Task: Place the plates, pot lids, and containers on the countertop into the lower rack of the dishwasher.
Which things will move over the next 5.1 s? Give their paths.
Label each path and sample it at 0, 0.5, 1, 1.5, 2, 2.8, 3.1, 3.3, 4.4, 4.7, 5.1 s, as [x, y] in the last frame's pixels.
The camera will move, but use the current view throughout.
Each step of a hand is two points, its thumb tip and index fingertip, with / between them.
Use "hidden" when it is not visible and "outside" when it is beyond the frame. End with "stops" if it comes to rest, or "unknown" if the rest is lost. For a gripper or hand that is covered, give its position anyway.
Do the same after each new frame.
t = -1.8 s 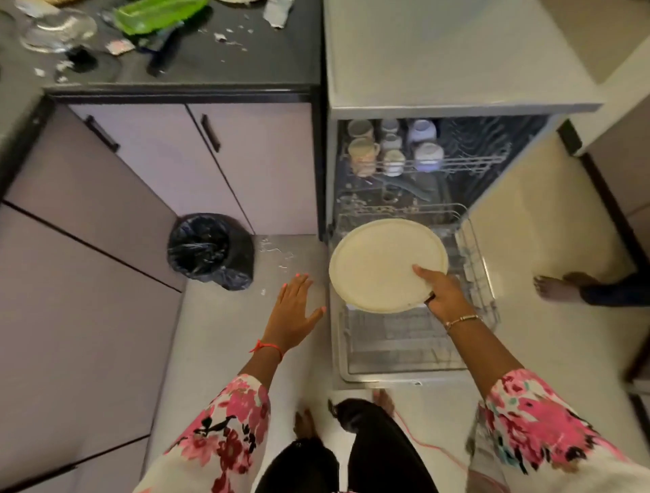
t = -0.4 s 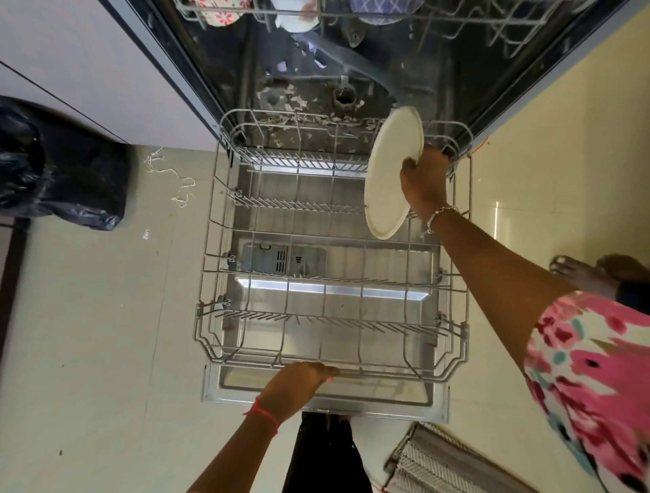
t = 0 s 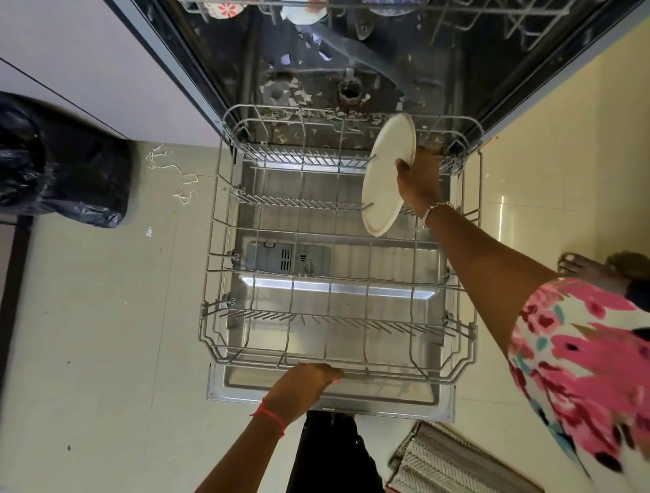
left hand: [326, 377]/[347, 362] [324, 375]/[343, 364] [329, 380]/[340, 367] [308, 393]/[310, 358] outside/[180, 439] unknown
right hand: [400, 159]/[408, 152] [397, 183]/[420, 160] [402, 239]/[420, 208] [408, 278]/[419, 247] [421, 463]/[434, 386] unknown

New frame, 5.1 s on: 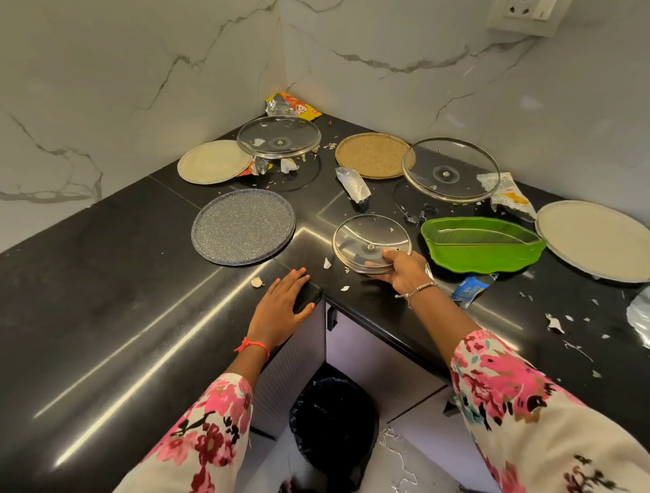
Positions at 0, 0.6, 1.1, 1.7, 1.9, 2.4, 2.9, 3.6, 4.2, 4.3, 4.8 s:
small glass pot lid: [372, 244] [386, 450] outside outside outside outside outside outside outside outside outside
left hand: [313, 303]/[308, 274] outside/[314, 437] outside outside outside outside outside outside outside outside outside
right hand: [380, 255]/[385, 248] [406, 457]/[412, 447] outside outside outside outside outside outside outside outside outside

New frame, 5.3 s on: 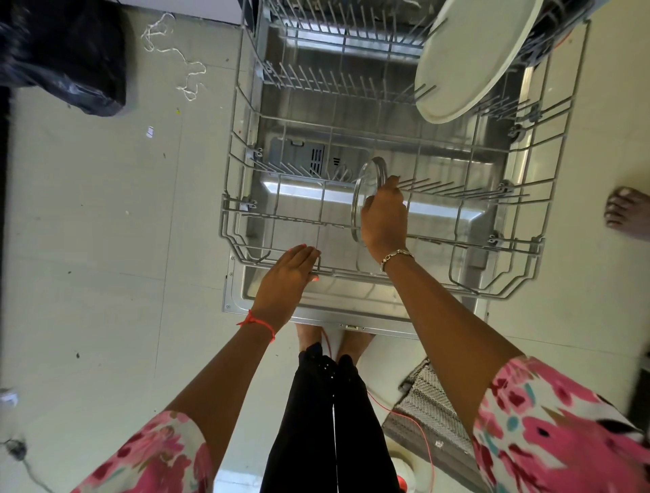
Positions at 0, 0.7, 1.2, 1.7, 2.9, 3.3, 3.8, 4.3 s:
left hand: [302, 295]/[310, 264] [246, 260]/[235, 235] unknown
right hand: [372, 194]/[386, 178] [325, 199]/[360, 151] unknown

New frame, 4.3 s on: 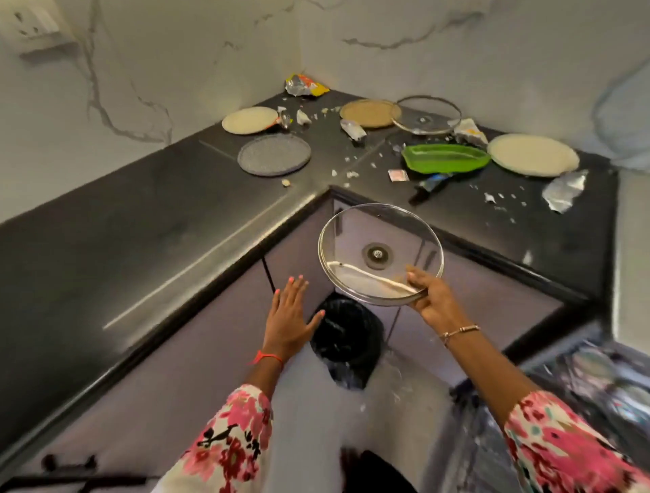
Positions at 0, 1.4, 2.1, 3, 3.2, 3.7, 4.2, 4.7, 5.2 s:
medium glass pot lid: [381, 254] outside outside outside outside stops
left hand: [321, 311]/[305, 281] outside outside outside outside outside [420, 345]/[400, 298] [394, 203]/[378, 180] [394, 154]/[383, 147]
right hand: [407, 281]/[406, 272] outside outside outside outside outside [504, 350]/[531, 319] [444, 191]/[464, 179] [441, 124]/[443, 135]

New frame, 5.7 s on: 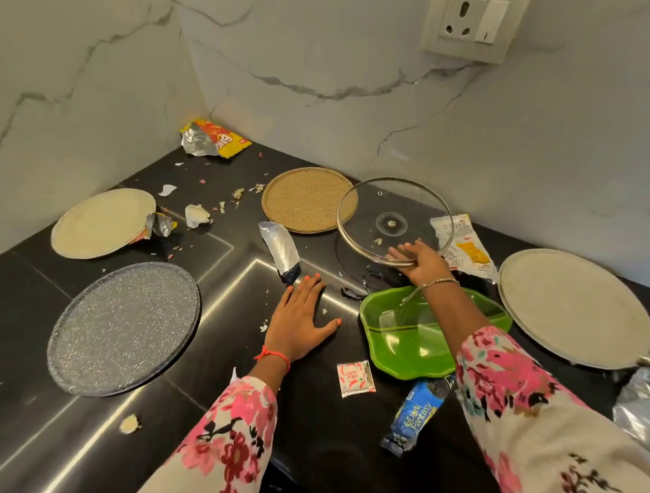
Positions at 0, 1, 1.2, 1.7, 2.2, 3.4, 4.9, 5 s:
large glass pot lid: [395, 222] [453, 444] outside hidden hidden outside hidden hidden
left hand: [338, 317]/[323, 275] [339, 481]/[314, 400] outside unknown
right hand: [402, 252]/[407, 240] [490, 465]/[483, 428] outside unknown

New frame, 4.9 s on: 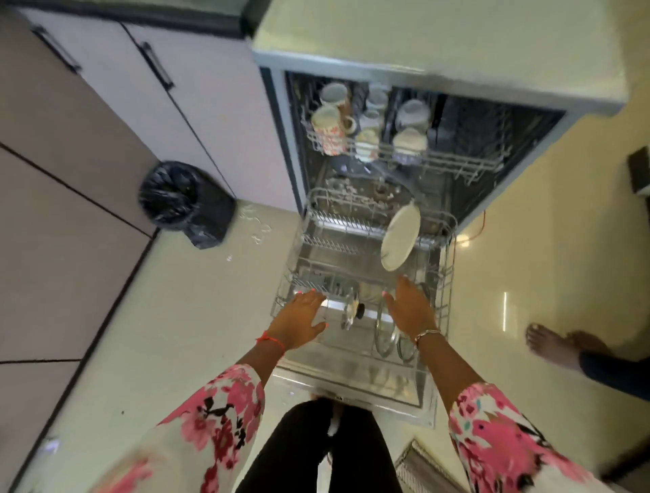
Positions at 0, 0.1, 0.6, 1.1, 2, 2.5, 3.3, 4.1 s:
green leaf-shaped tray: outside outside outside outside outside outside outside [103, 101]
left hand: [328, 320]/[325, 291] [316, 308]/[306, 276] [56, 164]/[64, 127] outside outside outside outside [15, 153]/[32, 125]
right hand: [385, 292]/[399, 277] [358, 278]/[373, 260] [138, 144]/[164, 108] [39, 23]/outside outside outside outside [87, 102]/[117, 89]

